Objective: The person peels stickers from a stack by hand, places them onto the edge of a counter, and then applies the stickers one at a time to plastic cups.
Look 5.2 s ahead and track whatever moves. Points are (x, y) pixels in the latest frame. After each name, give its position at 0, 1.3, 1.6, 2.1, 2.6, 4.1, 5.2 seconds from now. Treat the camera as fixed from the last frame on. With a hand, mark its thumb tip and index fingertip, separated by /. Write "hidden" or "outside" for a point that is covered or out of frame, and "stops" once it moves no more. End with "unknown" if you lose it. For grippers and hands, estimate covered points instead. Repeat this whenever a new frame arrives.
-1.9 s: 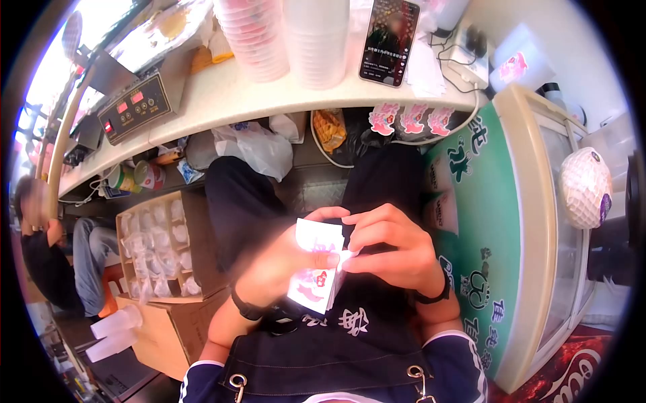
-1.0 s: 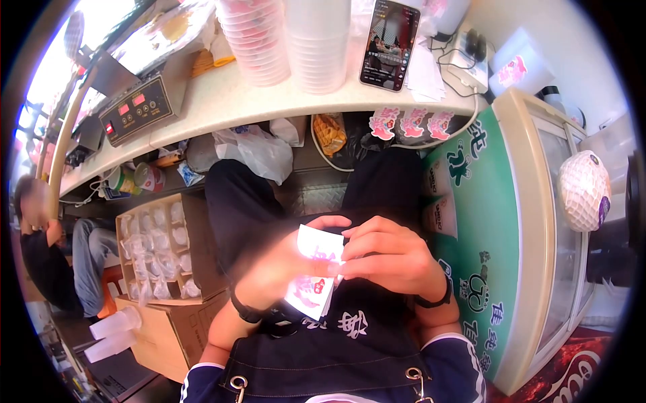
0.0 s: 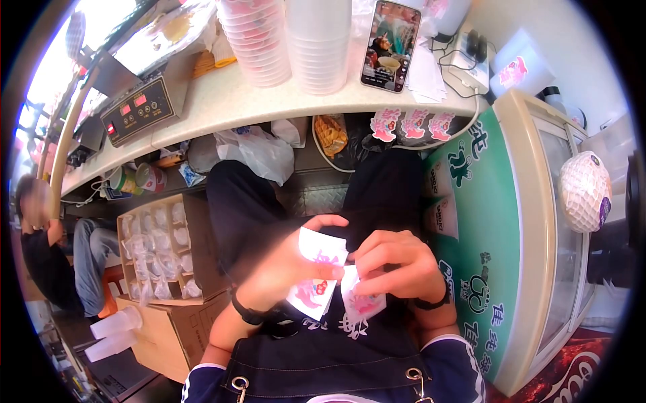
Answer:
stack of pink sticker sheets: (316, 274) (306, 251) (301, 248) (297, 245) (293, 241) (282, 240) (306, 233)
pink die-cut sticker: (362, 296) (371, 260) (374, 262) (353, 239) (414, 240) (355, 124) (355, 124)
white backing paper: (362, 295) (356, 255) (351, 255) (345, 245) (346, 232) (317, 224) hidden
left hand: (341, 279)/(344, 221) (325, 239)/(319, 198) (322, 237)/(306, 193) (318, 235)/(300, 194) (314, 229)/(293, 195) (301, 228)/(279, 196) (312, 216)/(295, 184)
right hand: (364, 287)/(363, 286) (372, 258)/(375, 249) (375, 277)/(379, 232) (359, 234)/(424, 214) (445, 211)/(436, 141) (387, 110)/(410, 122) (348, 203)/(350, 190)

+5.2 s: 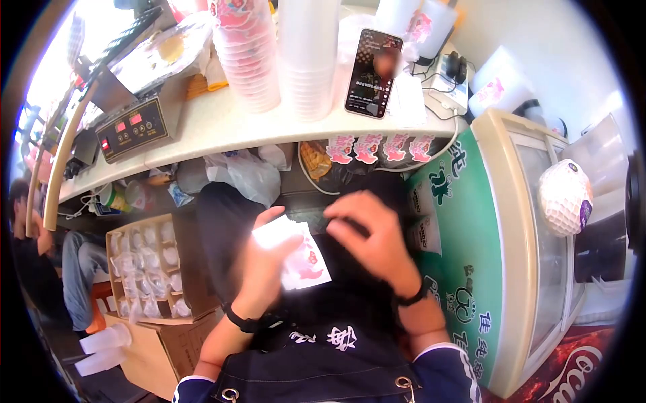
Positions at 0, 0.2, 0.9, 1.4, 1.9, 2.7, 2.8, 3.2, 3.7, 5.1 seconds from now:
stack of pink sticker sheets: (295, 253) (300, 252) (292, 258) (297, 264) (301, 266) (293, 260) (288, 258) (259, 254) (262, 254) (299, 254)
pink die-cut sticker: hidden hidden (321, 258) (325, 271) (327, 269) (330, 275) (334, 267) (306, 164) (306, 156) (311, 152)
white backing paper: hidden hidden (320, 260) (325, 273) (327, 271) (319, 262) (316, 257) (286, 239) (288, 241) (411, 98)
left hand: (300, 237)/(283, 207) (307, 240)/(284, 206) (324, 256)/(293, 209) (307, 241)/(306, 212) (309, 247)/(310, 222) (295, 242)/(297, 234) (292, 238)/(297, 234) (259, 231)/(264, 230) (263, 231)/(268, 230) (297, 236)/(297, 211)
right hand: (333, 224)/(335, 212) (329, 237)/(330, 226) (331, 241)/(332, 231) (332, 258)/(325, 239) (331, 263)/(321, 246) (330, 273)/(338, 270) (333, 265)/(342, 257) (307, 146)/(338, 114) (308, 135)/(352, 109) (411, 70)/(429, 64)

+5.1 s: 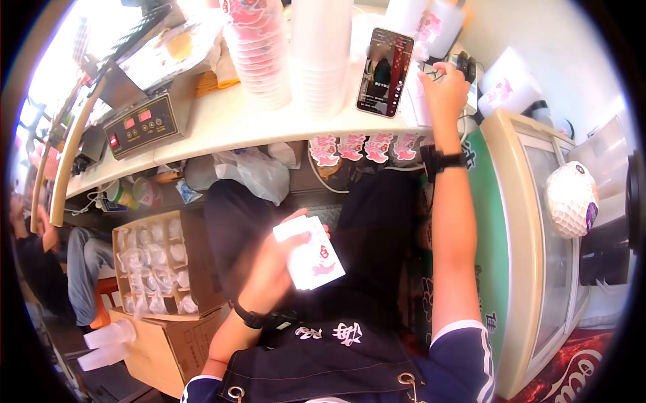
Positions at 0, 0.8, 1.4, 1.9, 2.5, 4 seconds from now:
stack of pink sticker sheets: (309, 252) (313, 253) (302, 256) (301, 259) (303, 262) (256, 260)
pink die-cut sticker: hidden hidden (333, 257) (332, 259) (328, 265) (290, 154)
white backing paper: hidden hidden (334, 260) (333, 261) (328, 266) (280, 244)
left hand: (307, 234)/(307, 209) (313, 235)/(305, 208) (328, 248)/(305, 208) (318, 243)/(305, 211) (312, 245)/(314, 222) (258, 242)/(258, 226)
right hand: (421, 71)/(439, 65) (416, 109)/(418, 98) (337, 234)/(335, 220) (337, 242)/(334, 231) (335, 257)/(329, 244) (285, 141)/(336, 103)

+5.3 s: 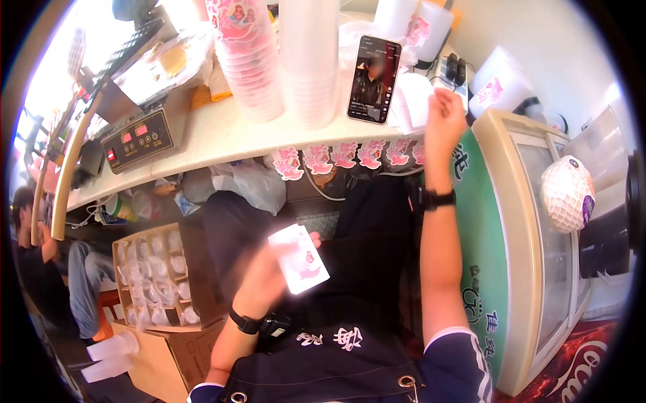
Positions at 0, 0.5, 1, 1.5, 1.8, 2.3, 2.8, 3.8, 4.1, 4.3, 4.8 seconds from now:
stack of pink sticker sheets: (299, 259) (304, 258) (302, 264) (301, 265) (301, 265) (294, 270) (291, 270) (275, 266) (243, 266) (229, 272) (234, 273)
pink die-cut sticker: hidden hidden (321, 266) (323, 267) (323, 267) (324, 275) (311, 268) (301, 246) (253, 191) (250, 180) (250, 174)
white backing paper: hidden hidden (322, 269) (324, 270) (324, 270) (326, 278) (311, 270) (299, 251) (262, 229) (256, 248) (251, 255)
left hand: (296, 244)/(305, 225) (308, 245)/(294, 216) (318, 259)/(291, 214) (321, 263)/(294, 213) (320, 261)/(295, 213) (302, 250)/(300, 223) (302, 254)/(295, 224) (278, 248)/(280, 229) (243, 248)/(240, 232) (229, 253)/(223, 239) (231, 256)/(226, 241)
right hand: (431, 94)/(437, 88) (329, 239)/(326, 226) (323, 245)/(320, 236) (322, 247)/(320, 240) (325, 249)/(322, 238) (324, 261)/(318, 252) (321, 267)/(318, 261) (308, 227)/(313, 205) (248, 174)/(279, 127) (249, 160)/(277, 115) (251, 152)/(288, 102)

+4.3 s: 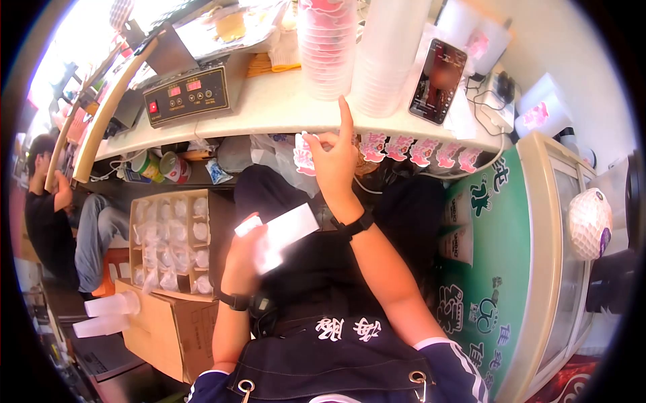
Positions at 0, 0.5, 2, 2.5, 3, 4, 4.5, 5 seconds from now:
stack of pink sticker sheets: (259, 246) (264, 248) (342, 241) (338, 244) (333, 245) (323, 248) (293, 247) (287, 251)
pink die-cut sticker: (306, 154) (306, 148) (313, 142) stops
pink die-cut sticker: hidden hidden hidden (359, 252) (356, 251) (345, 253) (328, 221) (341, 259)
white backing paper: hidden hidden hidden (362, 256) (359, 254) (348, 254) (328, 234) (309, 228)
left hand: (264, 227)/(259, 212) (266, 230)/(261, 214) (350, 231)/(342, 204) (353, 234)/(347, 204) (341, 220)/(342, 204) (329, 231)/(329, 212) (285, 218)/(297, 209) (295, 233)/(286, 202)
right hand: (307, 135)/(345, 96) (310, 128)/(357, 86) (393, 194)/(395, 184) (366, 227)/(364, 210) (362, 229)/(364, 219) (349, 247)/(348, 235) (341, 209)/(356, 205) (352, 245)/(370, 228)

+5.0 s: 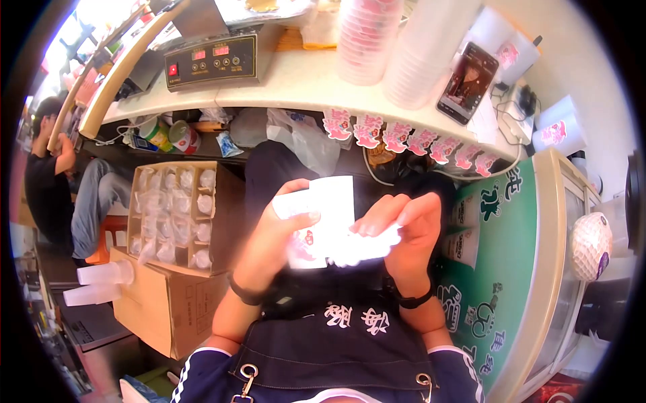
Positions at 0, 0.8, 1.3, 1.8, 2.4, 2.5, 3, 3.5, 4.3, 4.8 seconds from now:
stack of pink sticker sheets: (302, 232) (265, 228) (263, 231) (270, 232) (277, 229) (290, 229) (336, 229) (340, 234) (349, 235) (348, 240)
pink die-cut sticker: (363, 245) (296, 131) (301, 128) (299, 128) (307, 121) stops
white backing paper: (332, 210) (290, 208) (287, 212) (293, 215) (304, 212) (323, 213) (506, 104) (486, 116) hidden hidden
left hand: (313, 213)/(306, 181) (277, 210)/(265, 184) (274, 214)/(261, 188) (279, 214)/(268, 189) (288, 210)/(276, 183) (303, 212)/(292, 183) (340, 215)/(342, 189) (353, 222)/(347, 189) (369, 230)/(349, 182) (354, 211)/(351, 183)
right hand: (381, 230)/(400, 216) (299, 111)/(334, 78) (305, 108)/(348, 72) (305, 106)/(351, 64) (330, 173)/(342, 121) (338, 222)/(337, 159) (511, 109)/(517, 103) (497, 111)/(499, 107) (375, 218)/(375, 203) (373, 222)/(373, 211)

